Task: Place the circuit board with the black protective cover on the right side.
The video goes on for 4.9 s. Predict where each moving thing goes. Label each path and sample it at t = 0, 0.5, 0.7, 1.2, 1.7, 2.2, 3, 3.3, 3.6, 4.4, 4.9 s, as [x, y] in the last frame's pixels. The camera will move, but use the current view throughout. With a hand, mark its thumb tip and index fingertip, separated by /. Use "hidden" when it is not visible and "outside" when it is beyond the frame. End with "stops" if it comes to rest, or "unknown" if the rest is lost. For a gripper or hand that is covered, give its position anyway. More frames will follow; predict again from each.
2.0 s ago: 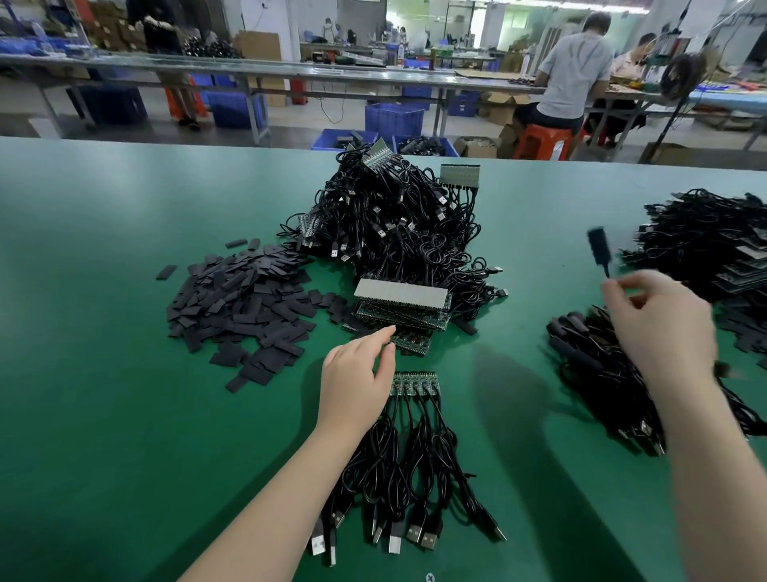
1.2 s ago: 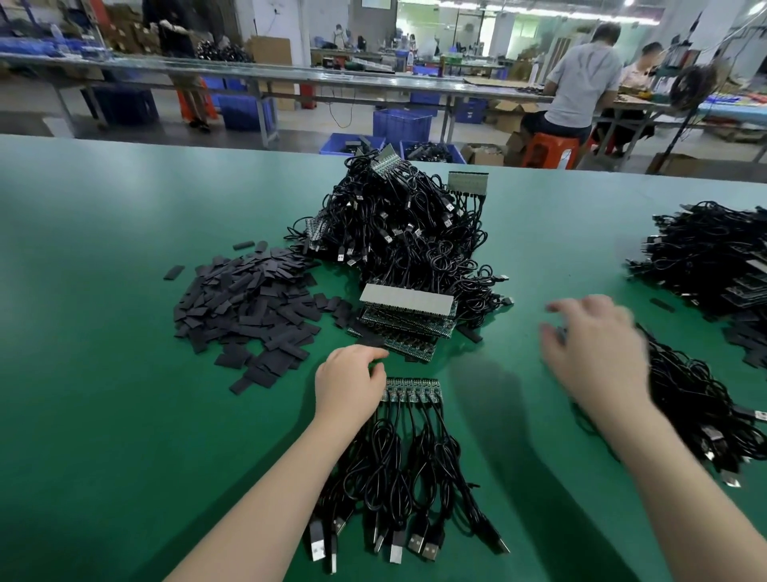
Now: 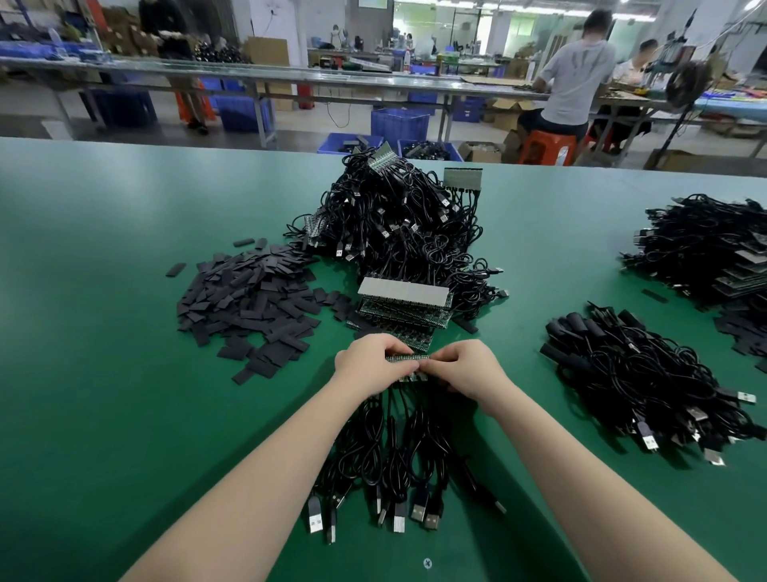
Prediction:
black USB cable with small circuit board: hidden hidden hidden hidden hidden [441, 428] [390, 321] [350, 378] [337, 387] [325, 387] [325, 387]
flat black protective cover: hidden hidden hidden hidden hidden hidden hidden hidden [290, 324] [390, 323] [422, 348]
left hand: [419, 359]/[411, 351] [420, 360]/[412, 354] [420, 361]/[410, 355] [417, 365]/[414, 358] [423, 360]/[420, 363] [420, 356]/[415, 360] [337, 297]/[351, 297] [275, 292]/[280, 288] [307, 325]/[301, 309] [379, 328]/[382, 314] [420, 362]/[418, 341]
right hand: [416, 362]/[423, 368] [416, 363]/[431, 370] [417, 362]/[434, 370] [412, 364]/[422, 366] [415, 369]/[424, 367] [423, 363]/[431, 365] [451, 275]/[460, 274] [410, 358]/[428, 356] [399, 390]/[415, 378] [403, 341]/[404, 329] [422, 331]/[421, 336]

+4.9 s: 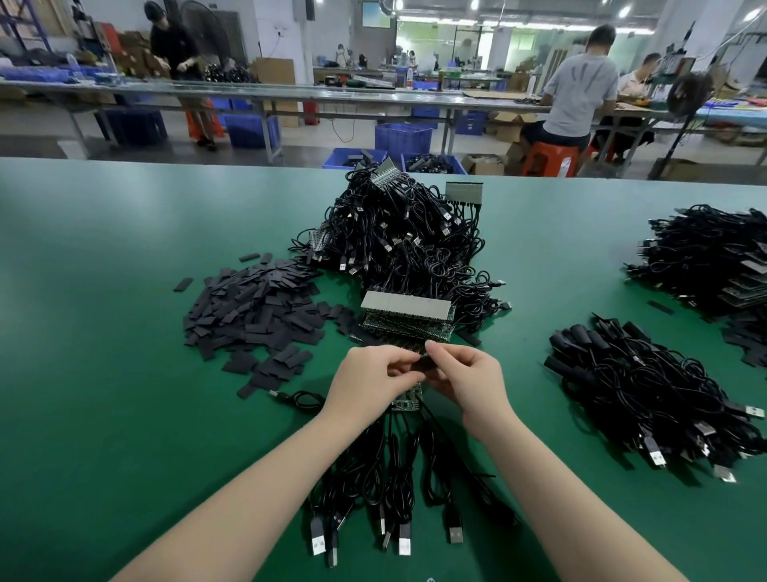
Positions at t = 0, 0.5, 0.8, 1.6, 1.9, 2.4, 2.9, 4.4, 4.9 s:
black USB cable with small circuit board: [314, 403] [309, 398] [319, 399] [325, 397] [327, 396] [324, 396] [327, 393] [328, 386] [327, 387]
flat black protective cover: [424, 362] [442, 359] [440, 365] [437, 368] [436, 368] [431, 372] stops
left hand: [423, 376]/[421, 355] [416, 409]/[406, 386] [415, 379]/[406, 377] [412, 377]/[414, 364] [413, 380]/[418, 370] [412, 382]/[423, 371] [417, 387]/[419, 360] [412, 384]/[416, 378] [412, 383]/[415, 379]
right hand: [424, 345]/[423, 350] [429, 364]/[429, 363] [427, 369]/[429, 367] [424, 375]/[430, 365] [425, 377]/[431, 365] [420, 381]/[426, 369] [419, 383]/[423, 375] [417, 382]/[418, 377] [418, 381]/[419, 381]

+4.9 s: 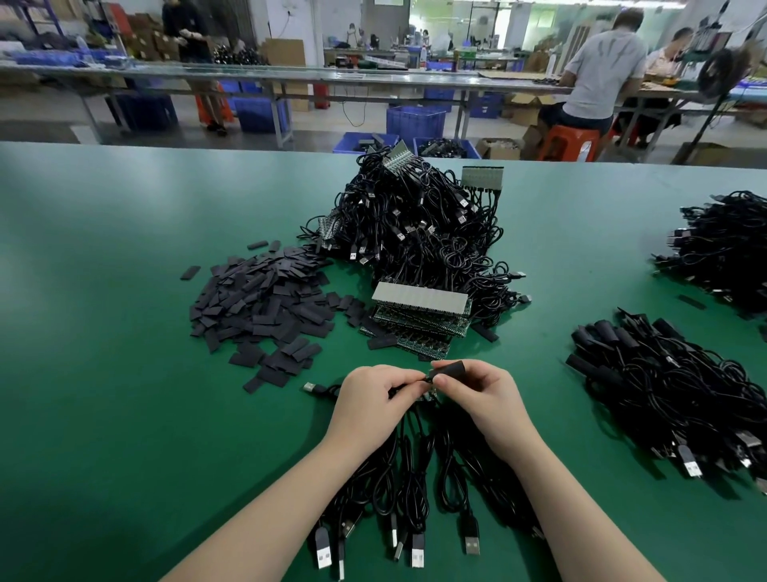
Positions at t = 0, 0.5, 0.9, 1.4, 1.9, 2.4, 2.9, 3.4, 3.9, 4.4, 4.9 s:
black USB cable with small circuit board: [334, 392] [336, 392] [335, 393] [331, 395] [330, 395] [329, 396] [328, 396] [330, 398] [387, 381] [396, 364] hidden
flat black protective cover: [447, 372] [449, 373] [444, 374] [434, 367] [434, 365] [429, 362] [430, 364] [428, 369] [427, 353] [445, 313] hidden
left hand: [425, 381]/[428, 376] [430, 384]/[433, 381] [430, 384]/[435, 366] [420, 383]/[423, 374] [420, 380]/[421, 376] [419, 378]/[418, 373] [418, 381]/[418, 370] [423, 385]/[422, 371] [409, 376]/[411, 340] [425, 353]/[409, 295] [403, 358]/[399, 346]
right hand: [431, 379]/[433, 379] [430, 382]/[432, 379] [425, 388]/[427, 384] [453, 359]/[443, 354] [458, 357]/[449, 352] [451, 359]/[441, 351] [448, 358]/[440, 350] [444, 364]/[434, 351] [411, 373]/[413, 382] [420, 339]/[412, 345] [676, 344]/[689, 352]

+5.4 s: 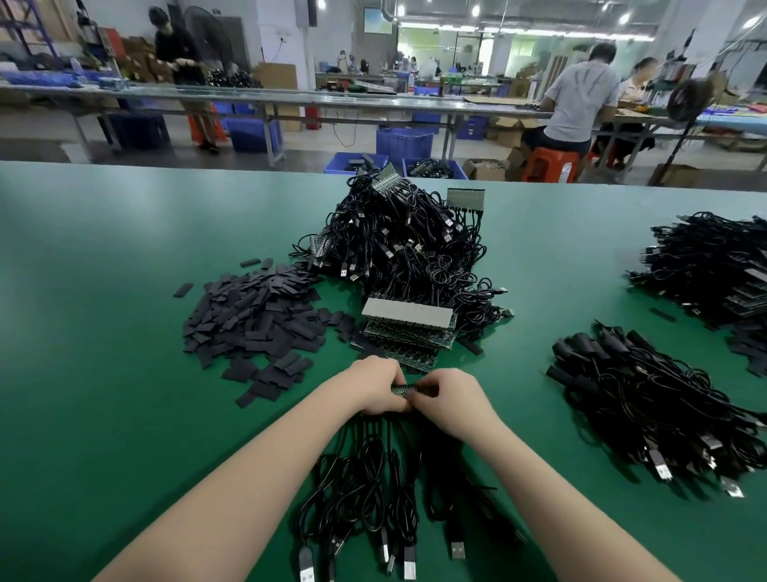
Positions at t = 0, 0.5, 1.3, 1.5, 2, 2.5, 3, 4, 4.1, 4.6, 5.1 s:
black USB cable with small circuit board: [473, 482] [472, 482] [415, 331] [367, 382] [341, 426] [295, 435] [296, 436] [308, 433] stops
flat black protective cover: hidden hidden hidden hidden [280, 366] [417, 378] [450, 367] [443, 373] [443, 373] [433, 368] [431, 368]
left hand: [410, 403]/[402, 380] [409, 397]/[410, 379] [399, 341]/[407, 334] [327, 317]/[341, 314] [306, 362]/[299, 347] [412, 382]/[418, 362] [423, 401]/[417, 374] [414, 383]/[417, 368] stops
right hand: [407, 394]/[413, 398] [406, 385]/[417, 392] [484, 282]/[491, 289] [443, 341]/[445, 343] [409, 403]/[419, 402] [412, 392]/[414, 370] [441, 373]/[443, 366] [435, 376]/[440, 380] [435, 376]/[439, 380] [428, 371]/[431, 373] [425, 373]/[426, 372]

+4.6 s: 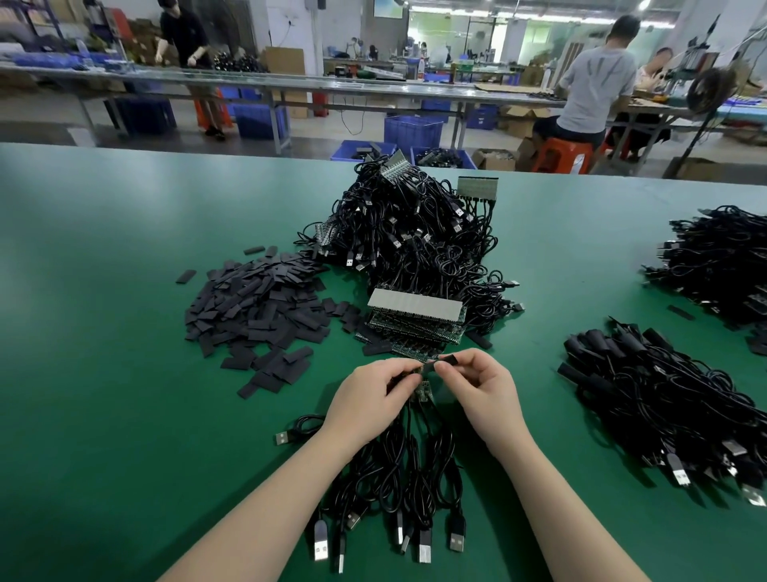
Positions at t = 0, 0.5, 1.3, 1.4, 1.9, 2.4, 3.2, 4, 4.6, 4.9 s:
black USB cable with small circuit board: [312, 426] [311, 425] [405, 380] [401, 380] [310, 421] stops
flat black protective cover: [441, 362] [439, 363] [433, 370] [431, 371] [432, 370] [431, 372] [427, 369] [428, 373] [430, 375] [420, 367]
left hand: [417, 375]/[424, 362] [419, 377]/[424, 361] [408, 392]/[416, 366] [408, 383]/[406, 364] [414, 383]/[417, 378] [409, 381]/[413, 380] [405, 381]/[410, 374] [406, 382]/[408, 377] [408, 387]/[411, 380] [403, 380]/[408, 372]
right hand: [436, 365]/[439, 368] [432, 368]/[434, 367] [423, 375]/[428, 376] [423, 376]/[427, 376] [429, 373]/[431, 371] [418, 382]/[416, 375] [421, 378]/[417, 364] [416, 384]/[414, 377] [411, 386]/[411, 379] [415, 381]/[424, 343]

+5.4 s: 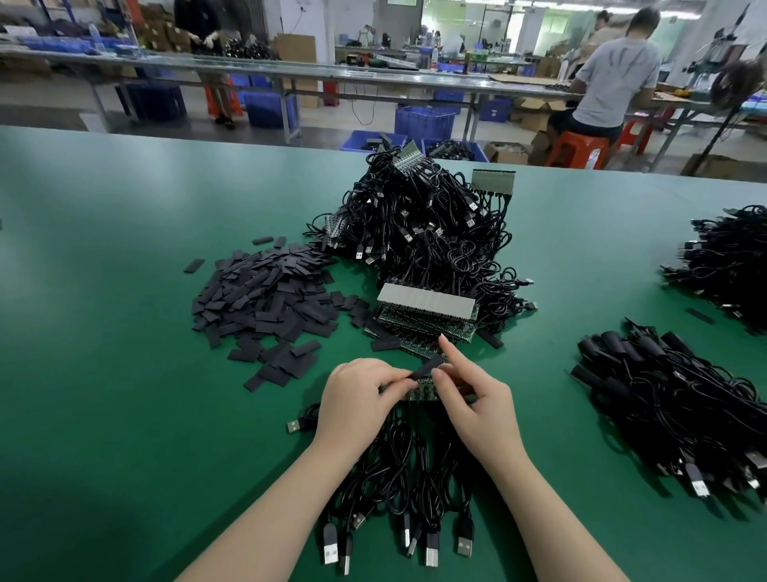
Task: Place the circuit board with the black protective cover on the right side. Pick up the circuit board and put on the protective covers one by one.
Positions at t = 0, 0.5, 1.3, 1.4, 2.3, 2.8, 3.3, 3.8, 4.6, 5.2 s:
black USB cable with small circuit board: [312, 416] [311, 417] [315, 414] [314, 412] [431, 353] hidden hidden hidden hidden hidden
flat black protective cover: [427, 367] [423, 366] [435, 376] [438, 374] [512, 327] hidden hidden hidden hidden hidden
pile of black USB cables with covered boards: [677, 401] [677, 401] [677, 401] [677, 401] [677, 401] [701, 411] [692, 413] [692, 411] [698, 408] [698, 408]
left hand: [413, 374]/[411, 369] [415, 377]/[409, 371] [419, 387]/[419, 367] [421, 388]/[416, 365] [389, 366]/[391, 339] [374, 366]/[385, 351] [376, 372]/[390, 360] [380, 374]/[395, 366] [427, 397]/[418, 367] [425, 382]/[416, 379]
right hand: [434, 376]/[437, 338] [436, 376]/[441, 337] [420, 386]/[424, 385] [423, 381]/[430, 389] [454, 335]/[442, 338] [643, 361]/[686, 365] [627, 373]/[681, 365] [645, 362]/[693, 359] [431, 382]/[441, 377] [423, 379]/[435, 387]

